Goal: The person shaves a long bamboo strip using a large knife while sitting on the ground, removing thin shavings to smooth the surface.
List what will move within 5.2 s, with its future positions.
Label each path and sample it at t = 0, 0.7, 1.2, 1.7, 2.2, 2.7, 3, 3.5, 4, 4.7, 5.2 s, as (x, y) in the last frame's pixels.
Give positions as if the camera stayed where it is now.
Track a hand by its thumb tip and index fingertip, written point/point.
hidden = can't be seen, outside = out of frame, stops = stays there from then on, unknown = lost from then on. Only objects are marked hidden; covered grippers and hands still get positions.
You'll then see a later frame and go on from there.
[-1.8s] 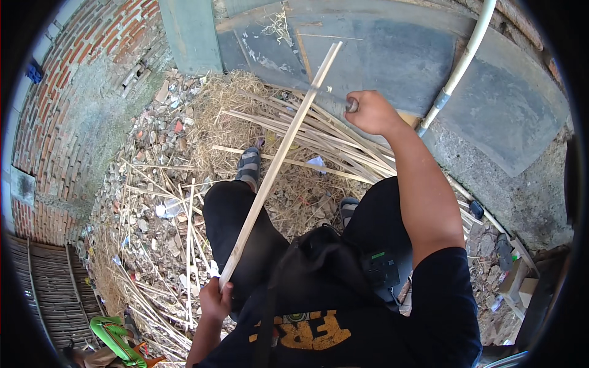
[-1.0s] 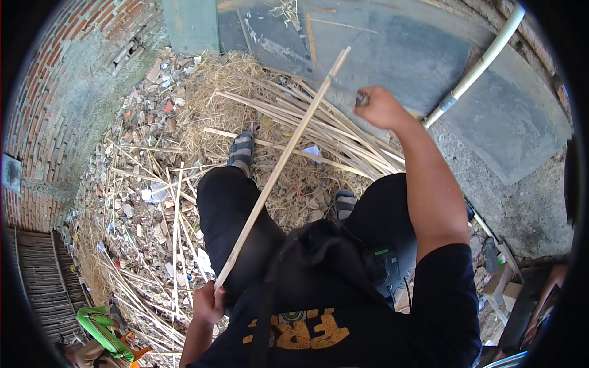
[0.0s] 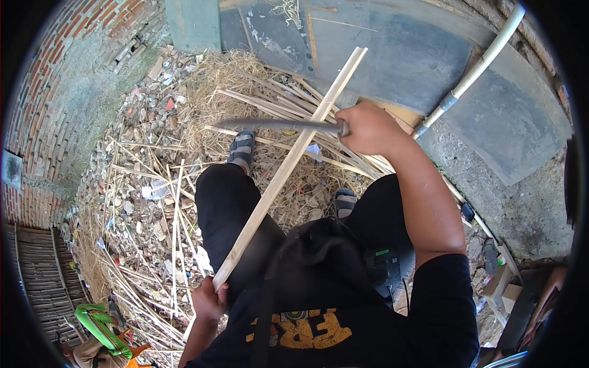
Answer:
long pale bamboo strip: (283, 174) (280, 172) (278, 169) (284, 175) (274, 168) (271, 170) (278, 165) (279, 175) (279, 174) (278, 164) (284, 166)
large machete-style knife: (294, 125) (322, 90) (288, 121) (291, 137) (297, 109) (294, 104) (305, 104) (326, 78) (332, 82) (302, 123) (377, 40)
right hand: (351, 134)/(346, 127) (359, 117)/(355, 110) (343, 138)/(336, 128) (347, 138)/(345, 128) (344, 143)/(336, 129) (344, 130)/(338, 121) (349, 133)/(343, 122) (365, 108)/(362, 103) (365, 111)/(360, 102) (361, 126)/(354, 115) (378, 87)/(386, 81)

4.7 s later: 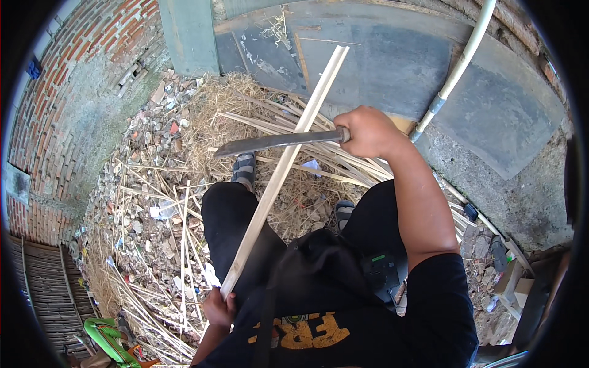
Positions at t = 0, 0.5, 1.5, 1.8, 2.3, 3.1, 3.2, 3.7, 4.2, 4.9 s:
large machete-style knife: (294, 139) (359, 52) (301, 109) (285, 141) (310, 108) (287, 139) (312, 105) (290, 120) (279, 144) (293, 121)
left hand: (233, 291)/(221, 294) (230, 295)/(224, 296) (221, 285)/(216, 286) (223, 285)/(217, 285) (222, 282)/(215, 285) (218, 283)/(213, 292) (219, 283)/(214, 291) (223, 282)/(217, 286) stops
right hand: (349, 137)/(343, 128) (364, 98)/(372, 92) (341, 131)/(341, 123) (333, 142)/(332, 130) (345, 133)/(340, 121) (342, 142)/(336, 133) (347, 135)/(341, 125) (337, 141)/(334, 134) (335, 143)/(331, 135) (342, 135)/(338, 126)

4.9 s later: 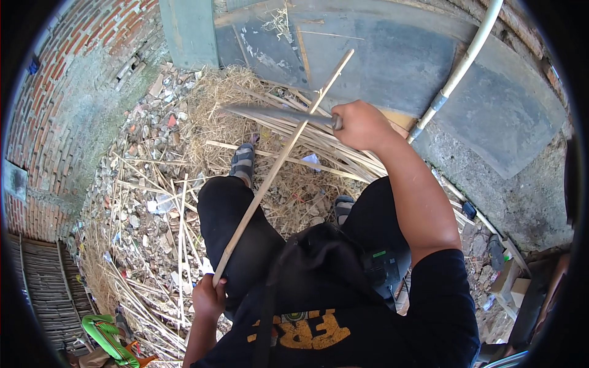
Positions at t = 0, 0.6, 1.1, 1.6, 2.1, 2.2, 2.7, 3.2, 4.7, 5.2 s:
long pale bamboo strip: (273, 171) (272, 164) (264, 177) (269, 177) (269, 184) (266, 178) (271, 167) (276, 171) (266, 178) (266, 175)
large machete-style knife: (293, 116) (318, 87) (319, 88) (329, 87) (374, 53) (374, 52) (287, 129) (310, 98) (288, 128) (318, 89)
left hand: (223, 280)/(215, 284) (224, 277)/(217, 282) (217, 286)/(211, 292) (217, 285)/(211, 290) (211, 291)/(207, 296) (213, 290)/(210, 296) (224, 279)/(221, 290) (227, 278)/(220, 285) (217, 286)/(211, 292) (215, 280)/(209, 288)
right hand: (342, 130)/(338, 121) (351, 117)/(347, 109) (359, 115)/(354, 106) (359, 110)/(359, 100) (377, 95)/(383, 94) (374, 95)/(381, 93) (334, 139)/(336, 132) (341, 125)/(342, 119) (343, 132)/(338, 120) (352, 120)/(347, 110)

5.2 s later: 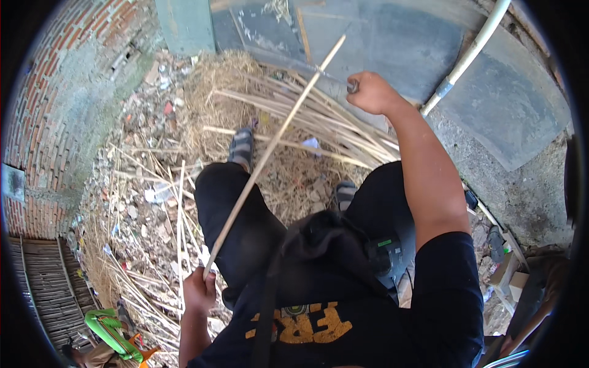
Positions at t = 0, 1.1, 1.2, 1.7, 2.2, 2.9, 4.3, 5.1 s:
long pale bamboo strip: (263, 161) (267, 163) (268, 161) (264, 155) (268, 162) (266, 160) (259, 155) (255, 150)
large machete-style knife: (318, 71) (306, 84) (297, 96) (312, 74) (323, 62) (293, 101) (279, 116) (291, 95)
right hand: (354, 103)/(348, 92) (359, 103)/(352, 97) (357, 106)/(348, 99) (353, 104)/(347, 96) (365, 89)/(358, 82) (351, 106)/(352, 100) (343, 113)/(333, 104) (345, 104)/(341, 94)

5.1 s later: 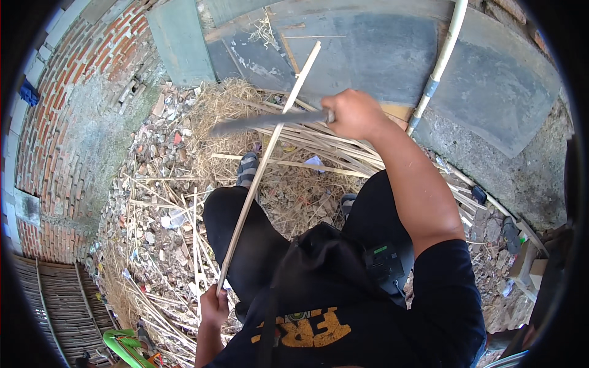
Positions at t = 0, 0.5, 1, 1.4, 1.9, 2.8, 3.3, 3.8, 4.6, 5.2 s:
long pale bamboo strip: (260, 171) (261, 178) (260, 178) (258, 183) (263, 187) (266, 172) (263, 165) (272, 173) stops
large machete-style knife: (284, 118) (281, 130) (284, 117) (298, 89) (320, 78) (340, 66) (277, 136) (291, 111) (286, 114) (298, 105)
left hand: (226, 290)/(224, 297) (221, 293)/(220, 301) (219, 295)/(218, 302) (214, 297)/(212, 304) (214, 294)/(211, 300) (222, 287)/(224, 296) (231, 276)/(232, 286) (237, 278)/(230, 285) stops
right hand: (335, 120)/(331, 111) (335, 125)/(330, 118) (340, 116)/(334, 108) (349, 108)/(346, 101) (353, 105)/(355, 98) (352, 97)/(358, 91) (324, 144)/(325, 134) (326, 136)/(324, 123) (329, 138)/(326, 132) (331, 126)/(332, 119)

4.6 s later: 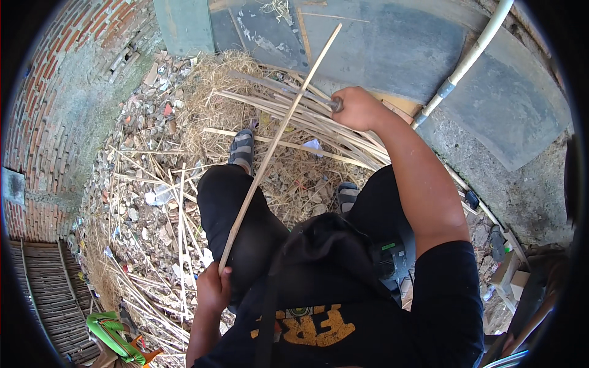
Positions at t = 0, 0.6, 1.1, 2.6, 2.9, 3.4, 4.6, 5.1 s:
long pale bamboo strip: (271, 153) (272, 152) (272, 144) (289, 151) (295, 154) (295, 158) (279, 166) (274, 155)
large machete-style knife: (294, 92) (308, 85) (304, 69) (329, 66) (303, 127) (339, 70) (291, 119) (270, 121)
left hand: (229, 267)/(222, 273) (228, 267)/(220, 274) (229, 265)/(222, 273) (236, 263)/(227, 270) (235, 264)/(224, 269) (236, 264)/(224, 268) (223, 280)/(226, 291) (227, 278)/(230, 288)
right hand: (338, 123)/(335, 117) (343, 111)/(342, 103) (341, 107)/(343, 92) (370, 99)/(371, 91) (359, 126)/(358, 117) (369, 106)/(374, 101) (342, 133)/(346, 121) (330, 122)/(328, 108)

